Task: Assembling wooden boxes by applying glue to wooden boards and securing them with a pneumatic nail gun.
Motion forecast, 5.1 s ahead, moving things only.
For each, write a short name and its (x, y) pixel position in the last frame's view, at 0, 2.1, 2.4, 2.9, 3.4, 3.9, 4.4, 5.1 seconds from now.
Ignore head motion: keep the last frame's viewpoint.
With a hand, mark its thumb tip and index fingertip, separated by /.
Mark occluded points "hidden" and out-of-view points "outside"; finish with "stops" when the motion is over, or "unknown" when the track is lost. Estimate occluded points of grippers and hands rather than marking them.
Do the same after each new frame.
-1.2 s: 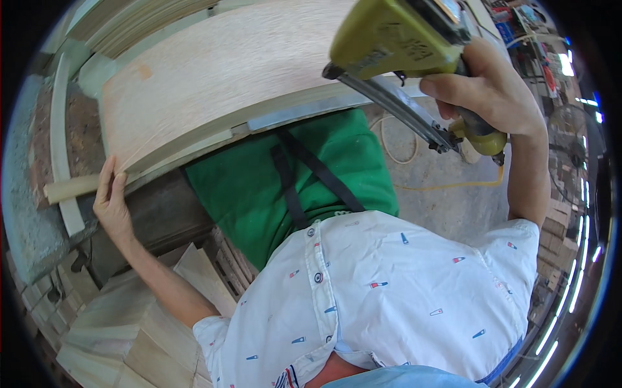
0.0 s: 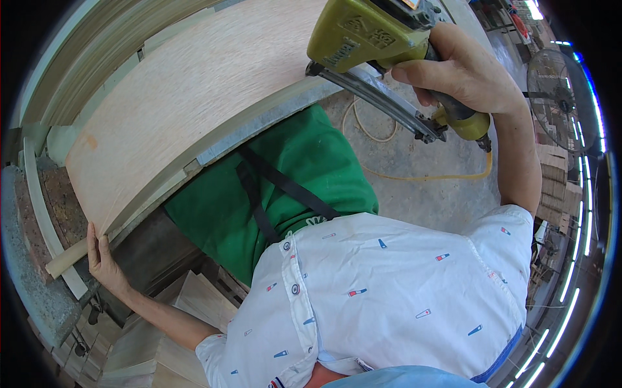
yellow-green pneumatic nail gun: (398, 58) hidden (413, 27) (413, 27) (413, 27) (413, 27) (413, 27) (467, 39)
shallow wooden box with plywood panel: (199, 97) (149, 111) hidden (246, 74) (245, 73) (284, 42) (282, 44) (225, 70)
left hand: (99, 236)/(89, 224) (269, 151)/(211, 134) (201, 105)/(93, 99) (169, 80)/(190, 35) (168, 77)/(184, 55) (351, 55)/(370, 22) (364, 52)/(377, 37) (375, 49)/(383, 35)
right hand: (396, 75)/(397, 67) (226, 21)/(204, 4) outside (276, 183)/(260, 153) (244, 170)/(234, 145) (377, 92)/(365, 84) (422, 35)/(418, 33) (461, 26)/(462, 36)

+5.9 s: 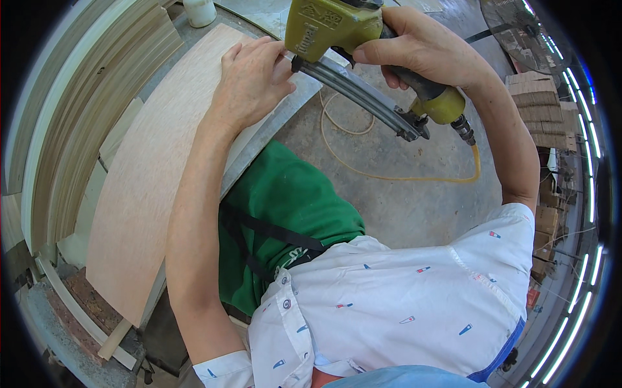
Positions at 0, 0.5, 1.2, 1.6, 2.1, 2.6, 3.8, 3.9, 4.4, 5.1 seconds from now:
yellow-green pneumatic nail gun: (367, 50) (366, 54) (152, 173) (117, 311) (122, 318) (123, 321) (173, 227) (194, 200) (195, 207) (212, 189)
shallow wooden box with plywood panel: (163, 165) (163, 170) (133, 235) (143, 239) (147, 256) (156, 251) (151, 200) (154, 198) (155, 197) (153, 205)
left hand: (289, 80)/(287, 52) (290, 84)/(289, 54) (143, 307)/(124, 303) (147, 300)/(128, 297) (146, 299)/(129, 296) (147, 299)/(130, 296) (146, 302)/(130, 299) stops
right hand: (366, 57)/(376, 63) (371, 60)/(378, 62) (157, 183)/(163, 153) (123, 327)/(119, 303) (124, 330)/(125, 311) (125, 336)/(124, 310) (177, 244)/(186, 212) (199, 220)/(213, 188) (200, 233)/(211, 198) (212, 200)/(224, 172)

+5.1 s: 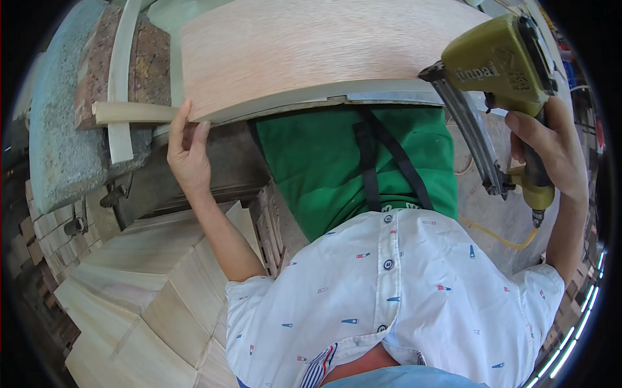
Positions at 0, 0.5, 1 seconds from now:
yellow-green pneumatic nail gun: (505, 105) (540, 111) (545, 120)
left hand: (206, 123)/(187, 103) (197, 124)/(178, 105) (189, 127)/(172, 108)
right hand: (509, 111)/(510, 107) (540, 122)/(540, 117) (545, 127)/(544, 123)

